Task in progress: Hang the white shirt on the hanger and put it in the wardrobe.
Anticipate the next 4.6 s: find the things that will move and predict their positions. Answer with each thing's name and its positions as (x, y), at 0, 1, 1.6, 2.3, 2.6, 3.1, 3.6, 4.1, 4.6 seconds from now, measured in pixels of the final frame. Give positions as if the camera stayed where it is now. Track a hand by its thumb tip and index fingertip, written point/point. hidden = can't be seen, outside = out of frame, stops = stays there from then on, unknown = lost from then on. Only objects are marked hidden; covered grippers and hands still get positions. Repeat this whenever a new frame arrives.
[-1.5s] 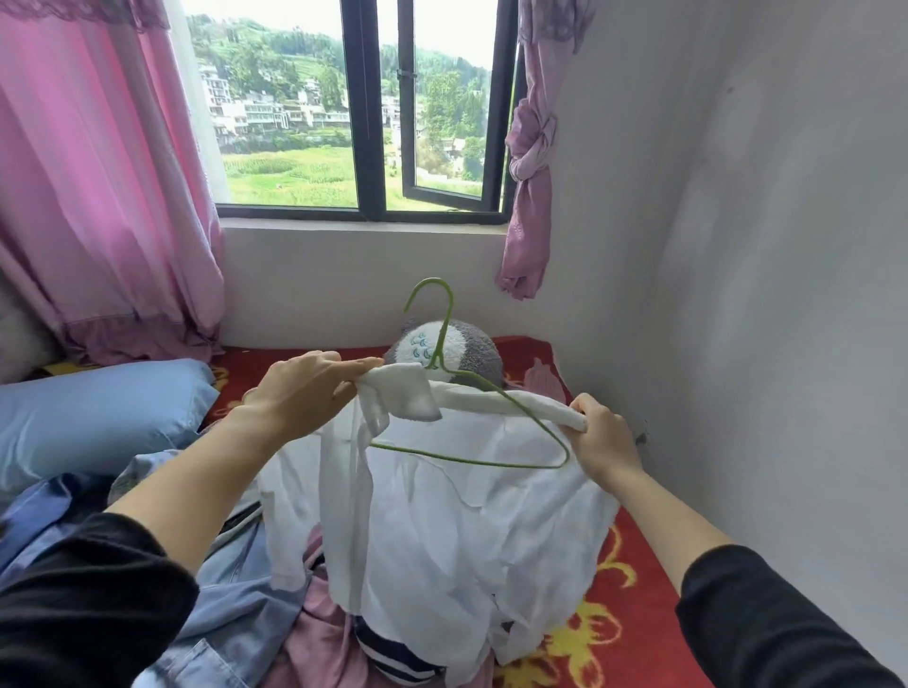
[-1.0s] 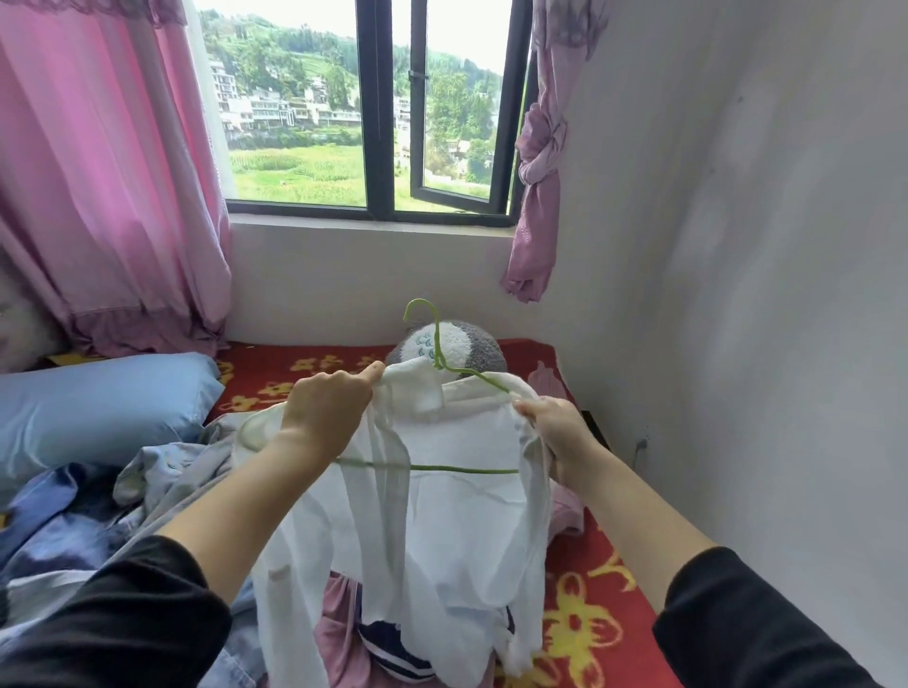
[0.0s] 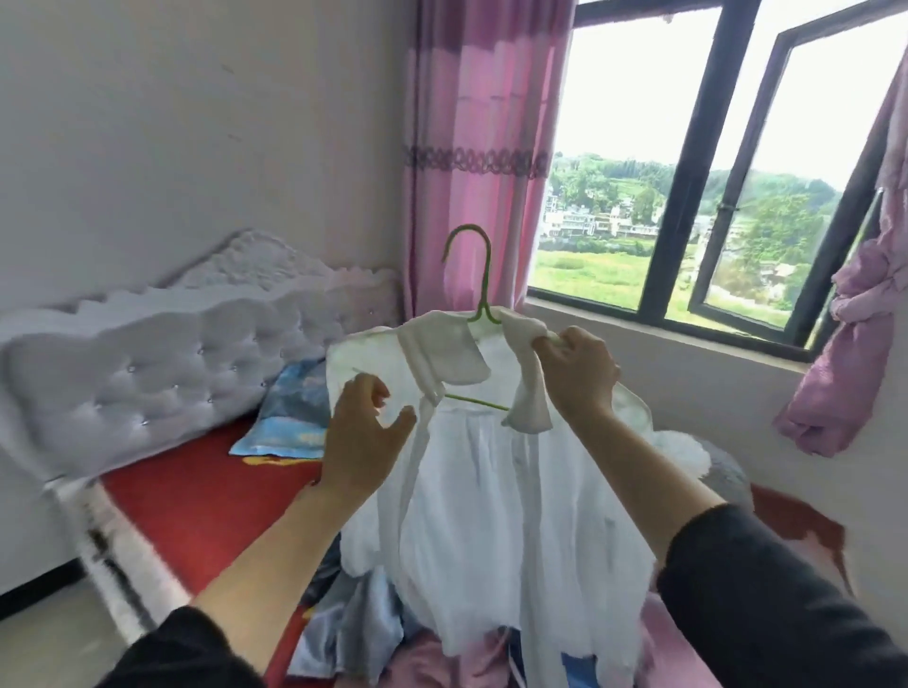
white shirt: (490, 489) outside outside outside outside outside outside outside outside
green hanger: (482, 355) outside outside outside outside outside outside outside hidden
left hand: (413, 409)/(387, 397) outside unknown
right hand: (546, 337)/(556, 361) outside outside outside outside outside outside outside unknown

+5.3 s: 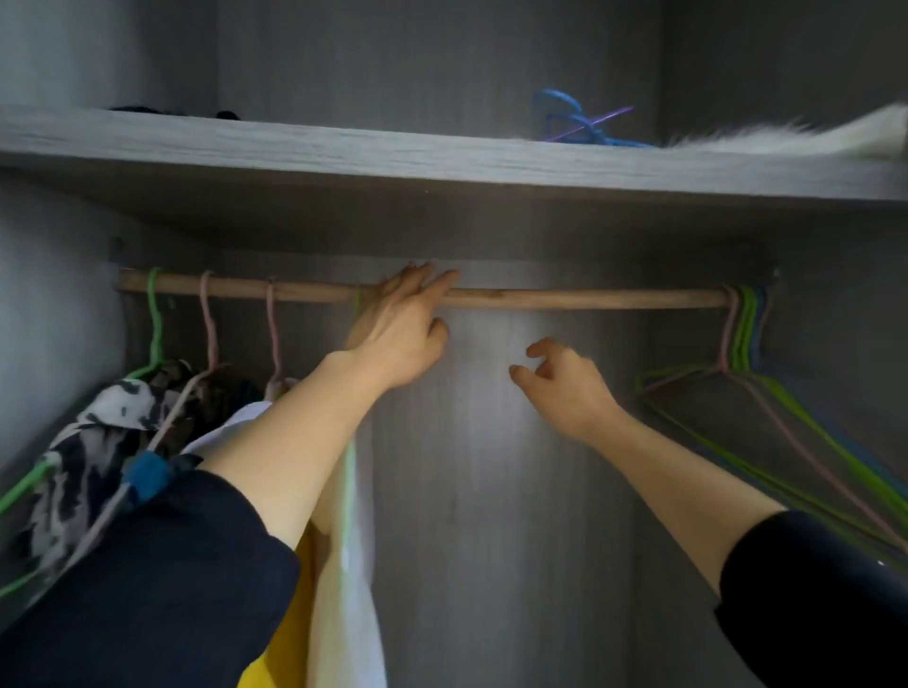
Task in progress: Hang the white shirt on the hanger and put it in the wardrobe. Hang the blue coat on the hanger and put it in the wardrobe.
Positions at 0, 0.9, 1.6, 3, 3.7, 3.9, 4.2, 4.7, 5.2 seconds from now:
pink hanger: (752, 418) (717, 418) outside hidden hidden hidden hidden hidden hidden
left hand: (438, 317)/(451, 262) (491, 338)/(501, 281) (648, 518)/(624, 463) unknown
right hand: (514, 363)/(526, 350) (699, 356)/(705, 366) (750, 557)/(794, 641) unknown

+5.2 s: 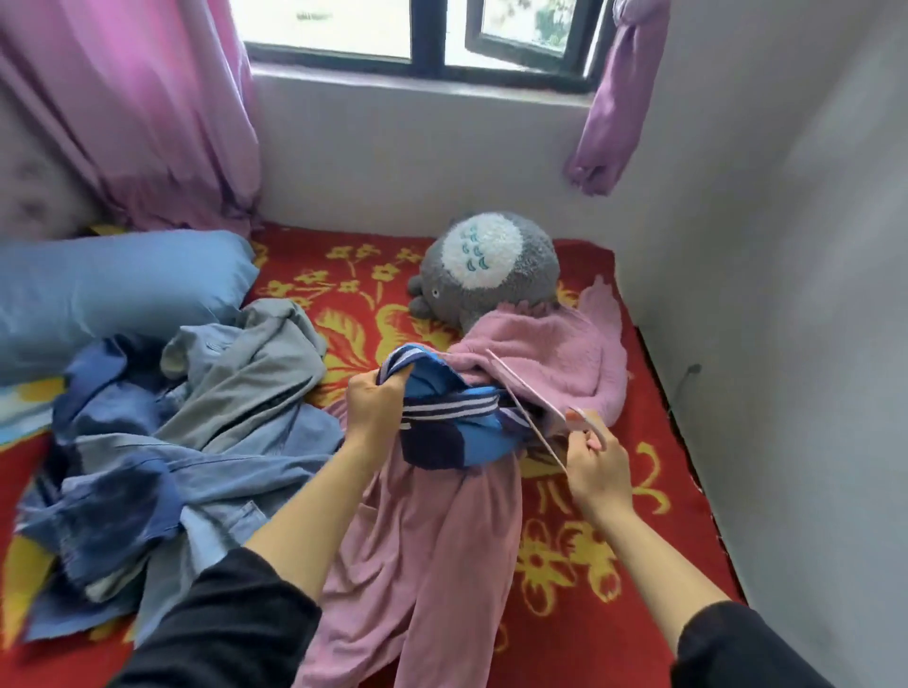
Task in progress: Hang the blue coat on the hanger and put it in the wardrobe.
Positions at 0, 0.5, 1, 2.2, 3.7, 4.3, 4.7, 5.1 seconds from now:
pink hanger: (546, 414) (523, 352) (470, 446) (563, 361) (521, 433) (446, 432) (418, 472) (363, 484)
blue coat with striped navy sleeves: (451, 414) (342, 401) (357, 467) (375, 347) (402, 489) (391, 506) (381, 520) (381, 516)
left hand: (409, 362)/(404, 388) (422, 81)/(393, 128) (341, 314)/(327, 305) (309, 197)/(311, 190) (336, 311)/(289, 330) (367, 377)/(377, 354) (321, 392)/(340, 408) (271, 391)/(297, 403)
right hand: (578, 436)/(558, 413) (482, 307)/(470, 262) (379, 342)/(387, 352) (575, 258)/(571, 267) (516, 366)/(518, 384) (444, 381)/(430, 391) (430, 437)/(409, 420) (409, 429)/(419, 444)

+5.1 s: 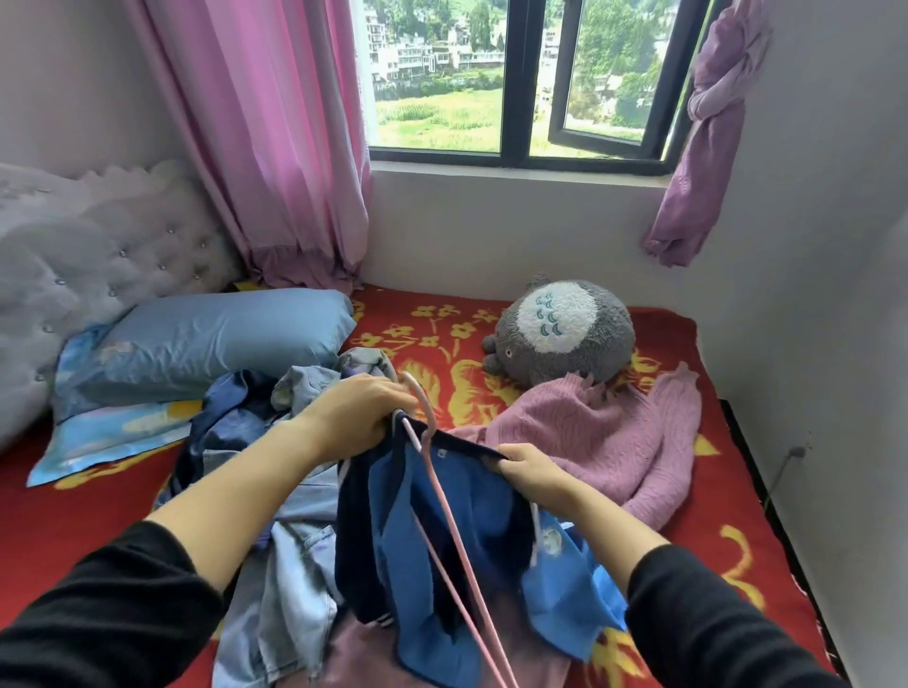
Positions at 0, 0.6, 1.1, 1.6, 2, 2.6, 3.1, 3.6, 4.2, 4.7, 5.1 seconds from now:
pink hanger: (437, 504) (462, 424) (479, 407) (439, 350) (368, 297) hidden hidden hidden hidden hidden hidden
blue coat with striped navy sleeves: (447, 546) (466, 509) (450, 530) (439, 489) (390, 537) outside hidden hidden hidden hidden hidden
left hand: (371, 415)/(391, 426) (390, 384)/(393, 392) (406, 407)/(420, 413) (353, 344)/(364, 361) (86, 419)/(116, 422) unknown
right hand: (478, 465)/(487, 479) (682, 462)/(653, 465) (538, 524)/(519, 509) (474, 312)/(488, 331) (422, 218)/(414, 241) unknown

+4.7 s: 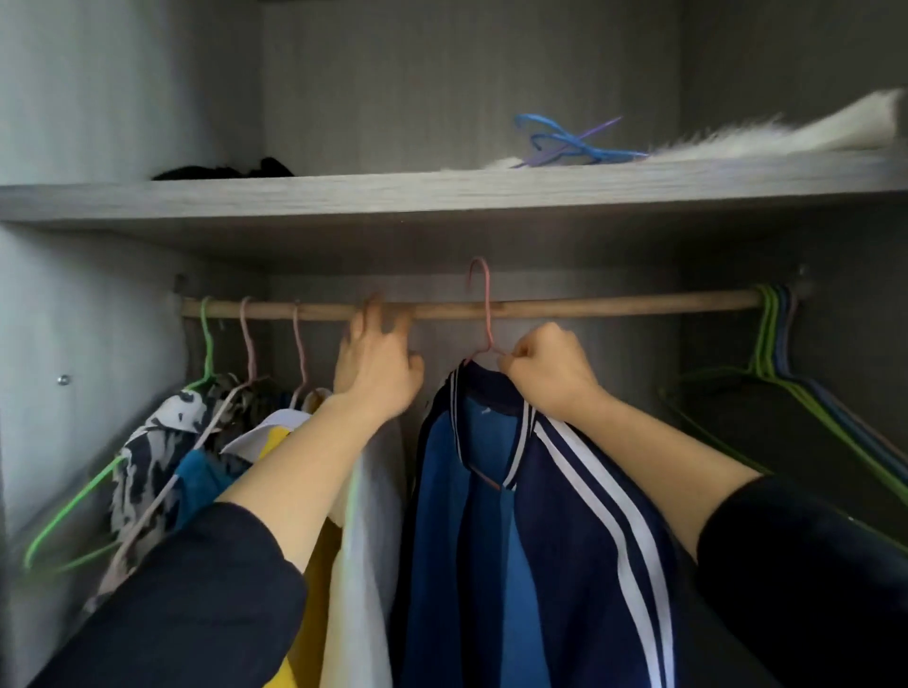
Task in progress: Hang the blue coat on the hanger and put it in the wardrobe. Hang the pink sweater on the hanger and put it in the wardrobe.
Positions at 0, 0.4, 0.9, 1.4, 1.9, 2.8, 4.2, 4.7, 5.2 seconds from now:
pink hanger: (490, 383) (443, 400) (454, 406) (454, 406) (454, 406) (454, 406) hidden hidden hidden
blue coat with striped navy sleeves: (525, 546) (464, 538) (453, 446) (453, 446) (453, 446) (453, 446) hidden hidden hidden
green hanger: (780, 433) (780, 433) (780, 433) (788, 445) (782, 420) outside hidden hidden hidden
left hand: (412, 351)/(407, 299) (400, 348)/(393, 292) (470, 333)/(463, 283) (629, 352)/(623, 290) (618, 356)/(622, 287) outside/(800, 686) unknown
right hand: (509, 360)/(532, 378) (459, 398)/(470, 422) (533, 385)/(539, 402) (783, 393)/(777, 367) (757, 366)/(765, 356) outside unknown

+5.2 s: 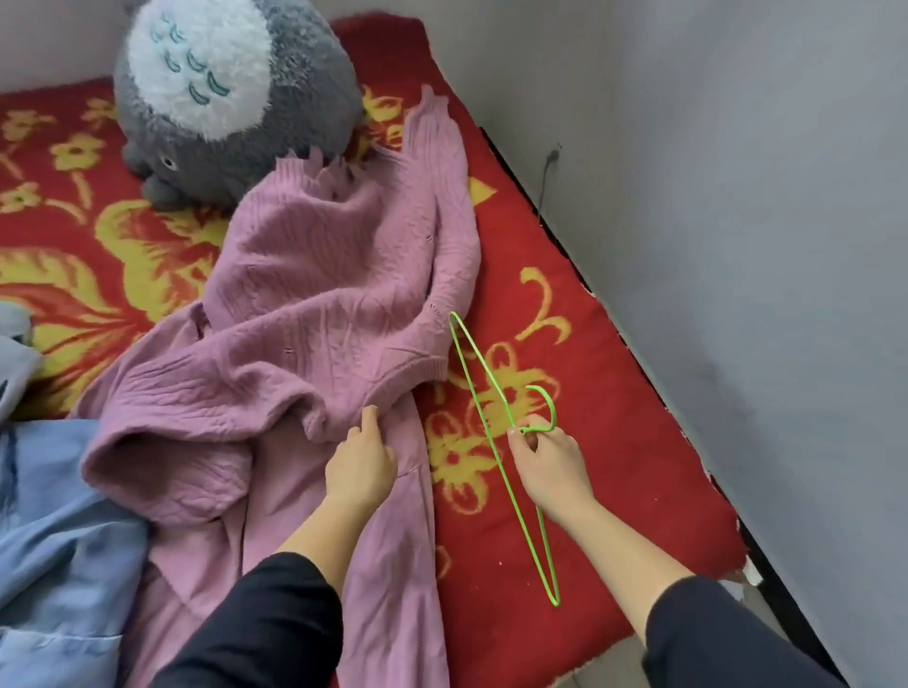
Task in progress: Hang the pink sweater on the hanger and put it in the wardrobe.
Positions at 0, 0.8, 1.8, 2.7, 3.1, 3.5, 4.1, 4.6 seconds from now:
green hanger: (511, 454) (504, 338) (448, 472) (276, 159) outside (501, 138) outside (207, 141)
pink knit sweater: (319, 312) (327, 272) (231, 510) (218, 253) (236, 324) (203, 408) (141, 392) (115, 423)
left hand: (376, 449)/(371, 413) (368, 309)/(362, 334) unknown
right hand: (515, 427)/(516, 449) (515, 336)/(513, 350) (324, 462)/(446, 436) unknown

